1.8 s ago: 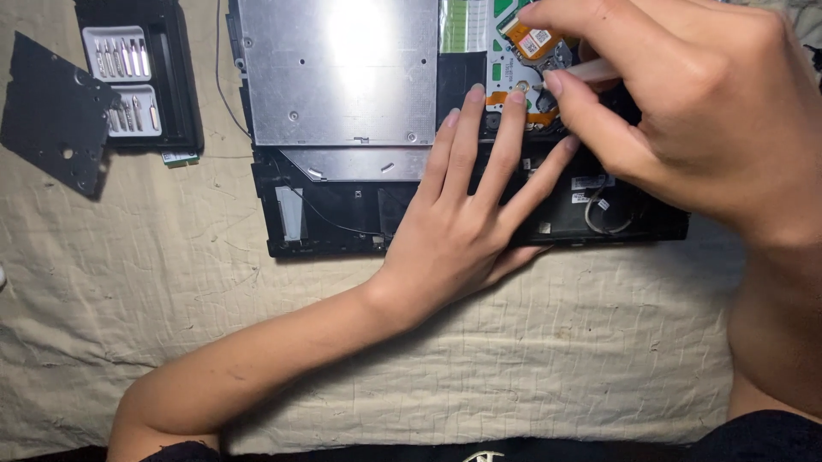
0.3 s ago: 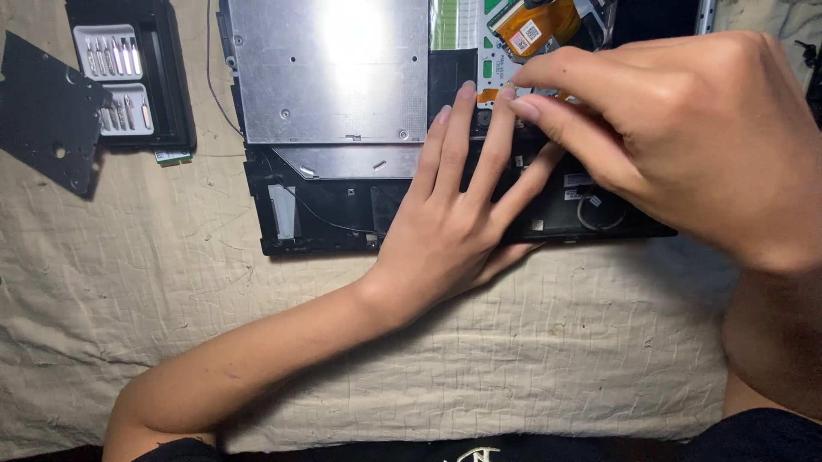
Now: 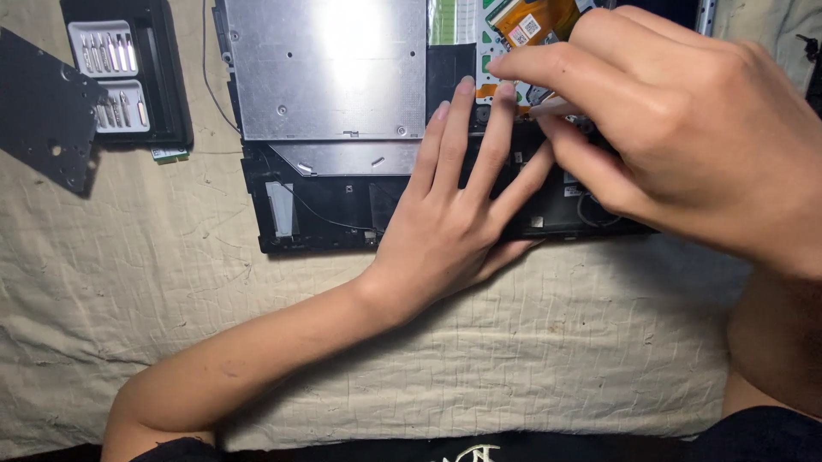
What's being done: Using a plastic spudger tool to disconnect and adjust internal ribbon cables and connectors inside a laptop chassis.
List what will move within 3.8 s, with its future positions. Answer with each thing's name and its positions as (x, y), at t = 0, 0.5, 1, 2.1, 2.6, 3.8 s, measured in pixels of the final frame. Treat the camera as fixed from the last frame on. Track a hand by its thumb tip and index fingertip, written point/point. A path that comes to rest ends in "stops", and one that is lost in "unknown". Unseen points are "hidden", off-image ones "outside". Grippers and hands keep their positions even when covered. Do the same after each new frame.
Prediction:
white precision screwdriver: (565, 108) (570, 103) (625, 88) (619, 101) (722, 65) (675, 95)
right hand: (549, 104)/(510, 64) (537, 104)/(517, 73) (569, 87)/(541, 50) (585, 96)/(549, 70) (682, 88)/(640, 46) (606, 95)/(586, 70)

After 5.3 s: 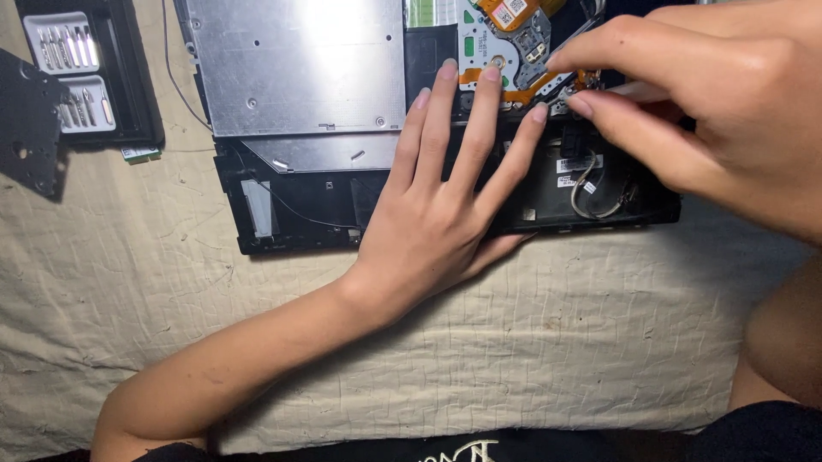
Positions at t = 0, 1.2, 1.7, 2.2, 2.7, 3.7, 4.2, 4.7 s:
white precision screwdriver: (635, 92) (627, 84) (626, 88) (621, 91) (600, 100) (670, 91) (648, 92) (635, 98)
right hand: (566, 94)/(555, 71) (578, 80)/(556, 57) (572, 82)/(556, 64) (559, 101)/(562, 77) (591, 93)/(542, 72) (602, 87)/(586, 70) (597, 92)/(573, 81) (614, 96)/(574, 77)

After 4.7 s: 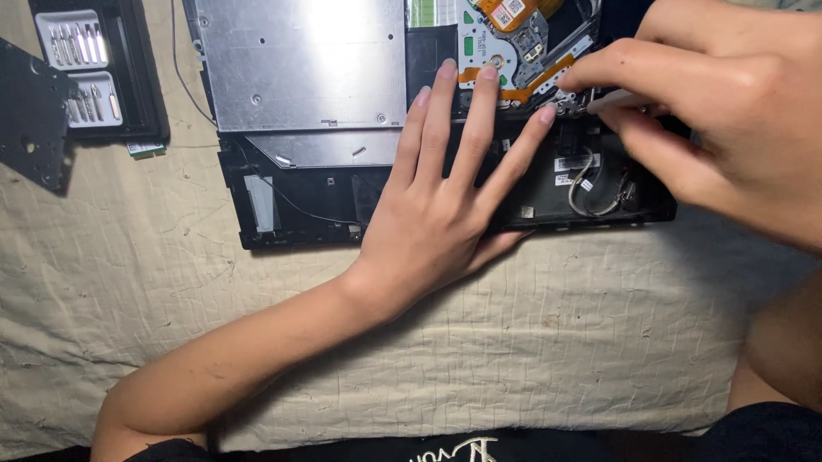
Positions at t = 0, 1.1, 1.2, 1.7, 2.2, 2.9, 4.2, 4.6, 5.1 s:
white precision screwdriver: (627, 99) (637, 104) (658, 103) (700, 51) (686, 50) (671, 68) (660, 57) (659, 59) (649, 64)
left hand: (530, 233)/(552, 112) (556, 242)/(548, 87) (561, 227)/(545, 89) (560, 206)/(579, 102) (560, 209)/(569, 103) (559, 205)/(569, 102) (560, 208)/(569, 103) (561, 207)/(568, 103) (563, 209)/(562, 95)
right hand: (606, 97)/(568, 79) (582, 111)/(588, 86) (588, 107)/(585, 83) (639, 59)/(628, 19) (631, 66)/(613, 23) (613, 82)/(600, 35) (638, 68)/(615, 37) (642, 69)/(618, 42) (651, 68)/(632, 45)

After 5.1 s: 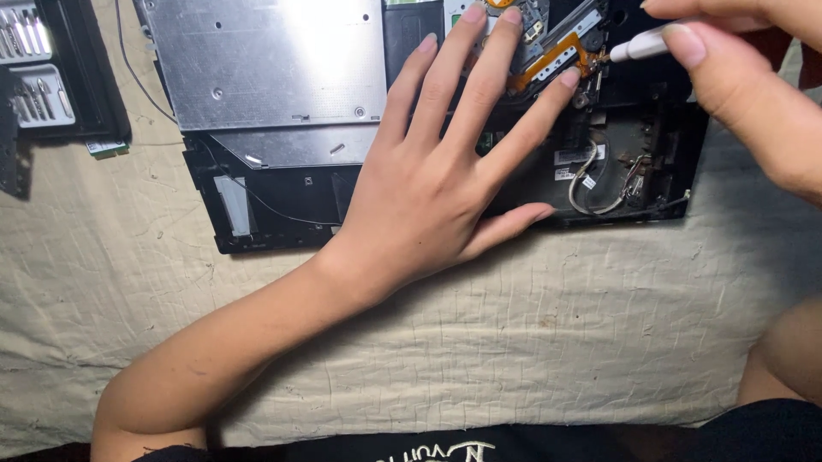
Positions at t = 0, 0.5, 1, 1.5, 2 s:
left hand: (570, 205)/(573, 77) (569, 200)/(579, 78) (565, 204)/(580, 79) (568, 206)/(573, 74) (551, 208)/(567, 80)
right hand: (677, 41)/(655, 12) (694, 35)/(675, 26) (691, 29)/(670, 26) (698, 16)/(722, 18) unknown

